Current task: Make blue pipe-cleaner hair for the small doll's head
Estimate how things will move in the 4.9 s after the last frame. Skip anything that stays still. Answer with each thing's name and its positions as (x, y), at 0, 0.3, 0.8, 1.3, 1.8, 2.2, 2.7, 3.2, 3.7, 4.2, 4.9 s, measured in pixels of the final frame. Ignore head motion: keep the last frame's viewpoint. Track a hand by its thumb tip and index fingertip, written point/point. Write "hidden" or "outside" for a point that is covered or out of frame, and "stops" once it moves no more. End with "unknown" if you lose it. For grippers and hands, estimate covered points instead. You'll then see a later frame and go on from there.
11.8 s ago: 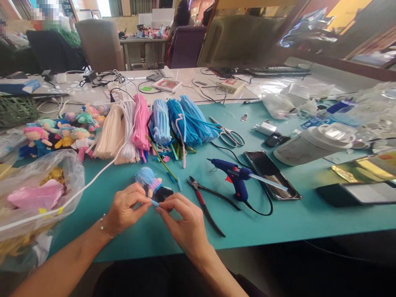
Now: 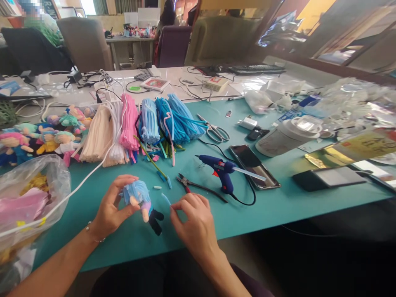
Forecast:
small doll with blue hair: (143, 203) (140, 201) (138, 198) (136, 192) (136, 196) stops
dark blue hot glue gun: (222, 169) (222, 169) (224, 168) (207, 202) (181, 217) (179, 215) (178, 215) (179, 215) (180, 215) (180, 216) (188, 208)
left hand: (136, 202)/(133, 182) (133, 197)/(128, 179) (133, 197)/(127, 178) (132, 194)/(122, 174) (138, 202)/(129, 180) (139, 204)/(130, 180) (138, 204)/(130, 181) (137, 202)/(128, 179) (136, 200)/(127, 179) (135, 199)/(126, 178) (132, 198)/(124, 177)
right hand: (176, 201)/(173, 211) (195, 202)/(188, 200) (211, 169)/(220, 170) (187, 196)/(191, 196) (167, 211)/(175, 221) (165, 211)/(176, 222) (164, 211)/(176, 220) (163, 212)/(174, 220) (164, 212)/(177, 221) (164, 212)/(178, 221) (168, 214)/(174, 213)

